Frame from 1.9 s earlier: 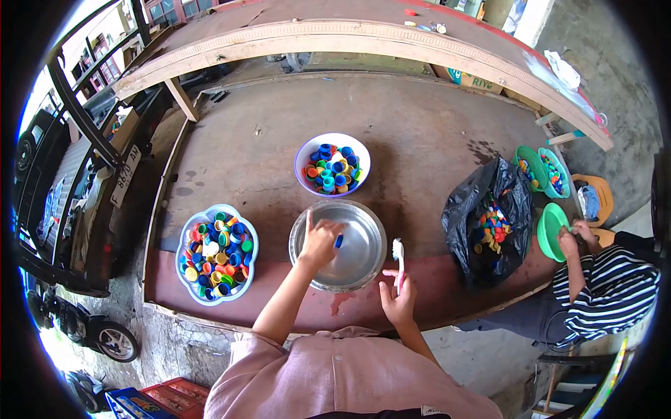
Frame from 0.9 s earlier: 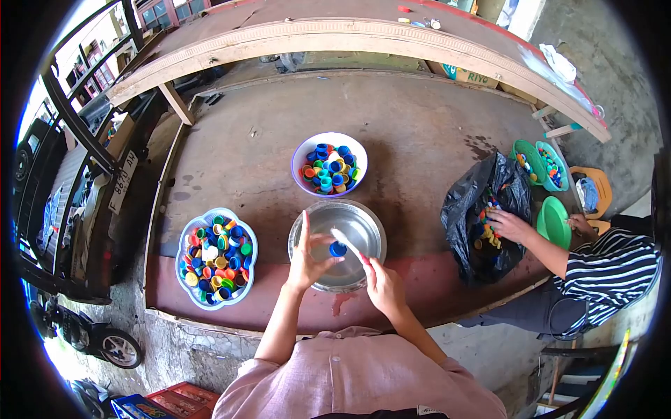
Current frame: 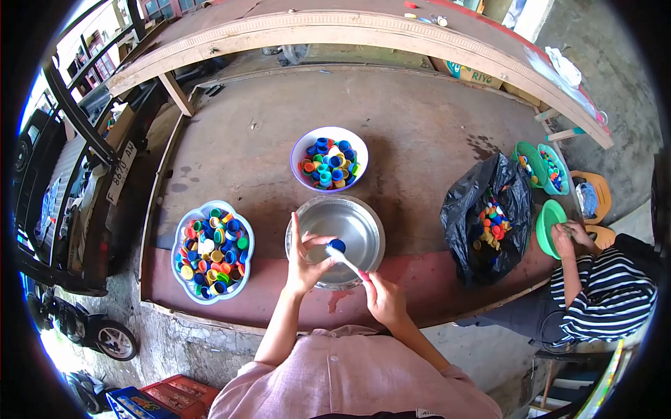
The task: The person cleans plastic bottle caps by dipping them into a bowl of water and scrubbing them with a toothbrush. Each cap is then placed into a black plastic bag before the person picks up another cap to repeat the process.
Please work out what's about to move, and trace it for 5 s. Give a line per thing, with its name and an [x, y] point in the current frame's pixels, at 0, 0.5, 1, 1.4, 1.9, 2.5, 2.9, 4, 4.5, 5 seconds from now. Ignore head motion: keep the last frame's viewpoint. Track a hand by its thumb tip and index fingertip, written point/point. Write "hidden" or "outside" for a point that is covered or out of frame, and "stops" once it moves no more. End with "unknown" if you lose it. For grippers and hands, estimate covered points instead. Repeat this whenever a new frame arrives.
pink and white toothbrush: [353, 269] [355, 264] [361, 267] [368, 260] [364, 251] [369, 241] [376, 257] [368, 262] [378, 251] [370, 256]
blue bottle cap: [337, 246] [335, 250] [335, 248] [339, 245] [344, 252] [348, 253] [337, 258] [335, 260] [332, 257] [339, 257]
left hand: [342, 258]/[291, 211] [342, 259]/[294, 212] [343, 258]/[298, 213] [334, 248]/[318, 225] [343, 258]/[310, 221] [345, 259]/[346, 247] [338, 259]/[338, 248] [338, 267]/[337, 255] [338, 262]/[336, 253] [340, 263]/[340, 244]
right hand: [366, 277]/[366, 272] [365, 274]/[368, 268] [368, 277]/[367, 275] [371, 273]/[368, 268] [366, 263]/[363, 259] [360, 257]/[363, 246] [386, 269]/[382, 250] [378, 274]/[375, 257] [385, 266]/[384, 250] [371, 270]/[372, 255]

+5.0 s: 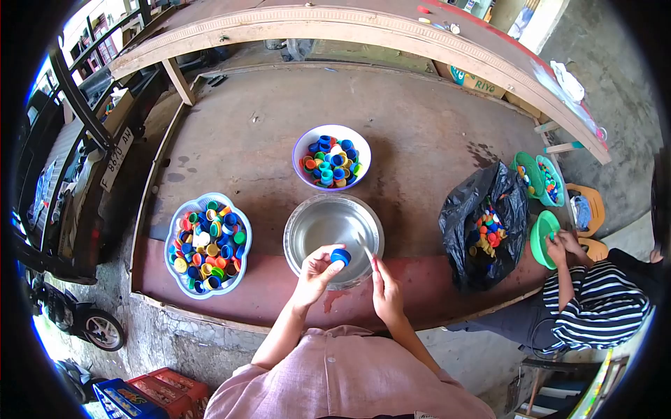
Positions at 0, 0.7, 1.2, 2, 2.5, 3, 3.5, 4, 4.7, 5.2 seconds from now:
pink and white toothbrush: [370, 257] [369, 248] [354, 266] [351, 269] [355, 271] [354, 272] [377, 262] [501, 269] [508, 275] [383, 272]
blue bottle cap: [341, 257] [337, 257] [335, 256] [328, 256] [334, 266] [334, 257] [323, 241] hidden hidden hidden
left hand: [342, 262]/[342, 243] [336, 257]/[337, 244] [322, 248]/[338, 249] [316, 245]/[334, 249] [325, 247]/[342, 263] [327, 252]/[336, 250] [321, 243]/[319, 233] [342, 209]/[337, 199] [329, 250]/[330, 239] [351, 271]/[363, 266]
right hand: [370, 271]/[372, 256] [368, 267]/[368, 249] [370, 283]/[361, 261] [369, 283]/[362, 265] [371, 282]/[358, 269] [363, 285]/[361, 265] [384, 276]/[384, 258] [479, 268]/[484, 273] [487, 270]/[495, 273] [355, 281]/[366, 278]

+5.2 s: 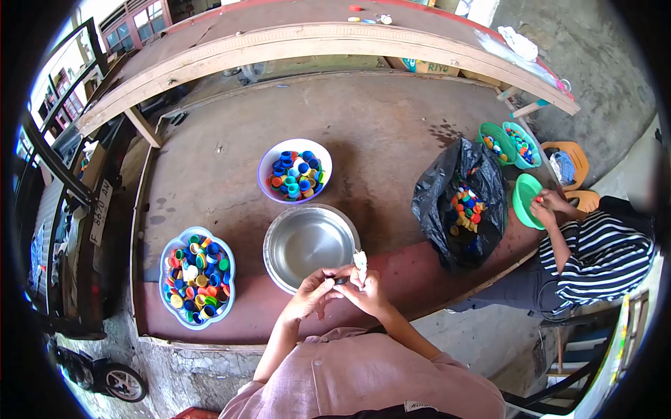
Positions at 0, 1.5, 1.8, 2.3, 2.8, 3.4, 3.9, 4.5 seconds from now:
pink and white toothbrush: [362, 270] [366, 275] [366, 275] [372, 271] [363, 271] [366, 269] [335, 270] [349, 255]
black bottle cap: [341, 280] [313, 249] [311, 244] [309, 227] [310, 249] [316, 253] [312, 261] [315, 250]
left hand: [328, 275]/[340, 268] [316, 258]/[313, 239] [316, 253]/[310, 228] [314, 238]/[294, 201] [309, 258]/[301, 219] [323, 265]/[290, 220] [325, 269]/[279, 229] [325, 256]/[278, 224]
right hand: [336, 284]/[346, 279] [352, 284]/[358, 278] [352, 283]/[358, 278] [356, 282]/[361, 276] [352, 279]/[359, 275] [354, 276]/[360, 272] [347, 282]/[340, 268] [361, 265]/[363, 262]

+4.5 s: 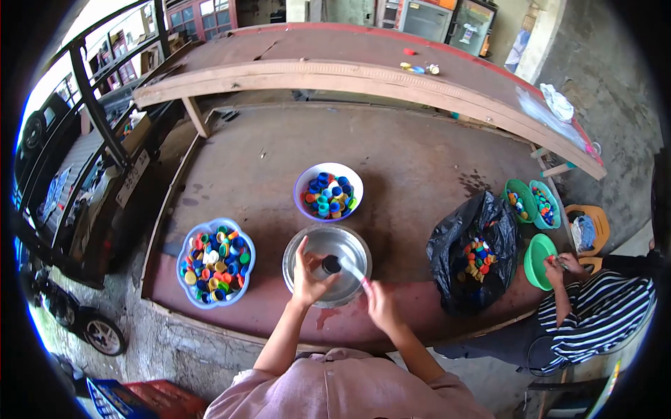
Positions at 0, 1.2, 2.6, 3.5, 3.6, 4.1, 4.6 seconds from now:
pink and white toothbrush: [360, 277] [363, 267] [356, 284] [372, 278] [370, 270] stops
black bottle cap: [331, 264] [333, 270] [333, 270] [345, 277] [349, 280] [331, 264] [341, 275]
left hand: [338, 271]/[305, 234] [341, 278]/[291, 242] [338, 282]/[291, 245] [350, 292]/[306, 245] [352, 293]/[310, 244] [341, 274]/[320, 250] [348, 281]/[337, 267]
right hand: [368, 287]/[371, 285] [369, 273]/[371, 272] [369, 281]/[364, 266] [379, 279]/[378, 266] [379, 274]/[377, 262] [380, 282]/[378, 264] [377, 282]/[374, 266]

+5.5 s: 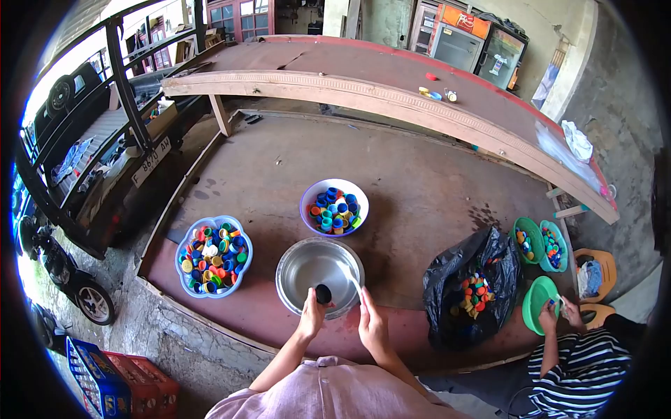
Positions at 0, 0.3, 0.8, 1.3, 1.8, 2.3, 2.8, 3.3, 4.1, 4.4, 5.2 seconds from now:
pink and white toothbrush: [360, 292] [346, 301] [350, 289] [351, 291] [361, 283] [411, 304] [464, 296] [478, 301] [323, 328] [342, 318] [355, 318]
black bottle cap: [323, 294] [320, 293] [315, 275] [323, 280] [330, 288] hidden hidden hidden hidden hidden hidden
yellow bottle cap: hidden hidden hidden hidden hidden hidden hidden hidden [311, 332] [310, 294] [321, 276]
left hand: [308, 284]/[328, 292] [302, 285]/[326, 291] [301, 268]/[320, 274] [308, 272]/[327, 274] [317, 279]/[336, 284] [325, 238]/[318, 233] [278, 296]/[276, 285] [319, 323]/[319, 313] [307, 330]/[315, 323] [313, 302]/[311, 281] [321, 280]/[324, 260]
right hand: [360, 304]/[364, 286] [352, 315]/[350, 296] [354, 302]/[353, 283] [353, 300]/[357, 280] [365, 297]/[367, 279] [406, 313]/[411, 311] [454, 308]/[463, 305] [453, 309]/[463, 310] [317, 337]/[319, 334] [324, 330]/[333, 327] [336, 327]/[345, 326]

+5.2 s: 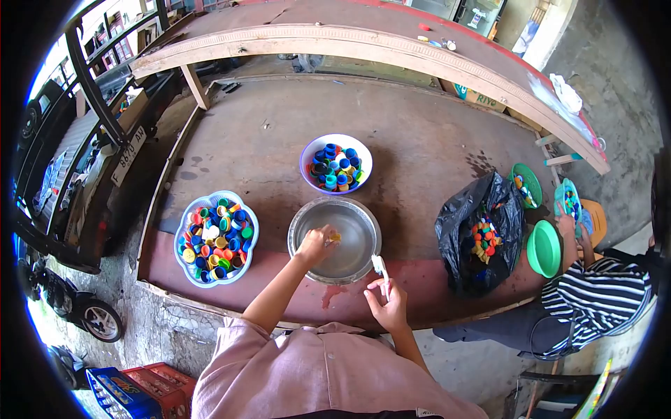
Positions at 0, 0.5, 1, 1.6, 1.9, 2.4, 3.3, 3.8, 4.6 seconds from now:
pink and white toothbrush: [384, 275] [384, 271] [392, 260] [347, 260] [357, 253] [364, 244] [351, 263] [349, 261] [351, 257]
yellow bottle cap: [334, 238] [348, 219] [338, 228] [336, 241] [334, 242] [333, 246] [329, 253] [327, 252] [324, 249]
left hand: [335, 242]/[334, 220] [344, 212]/[345, 218] [340, 225]/[336, 225] [323, 244]/[329, 242] [324, 243]/[331, 240] [333, 252]/[330, 247] [336, 257]/[308, 224] [334, 259]/[295, 215] [328, 257]/[290, 215]
right hand: [366, 289]/[375, 287] [367, 285]/[376, 284] [375, 278]/[384, 272] [356, 281]/[353, 257] [363, 273]/[364, 250] [374, 261]/[369, 239] [368, 273]/[355, 256] [363, 271]/[356, 252] [362, 268]/[353, 251]

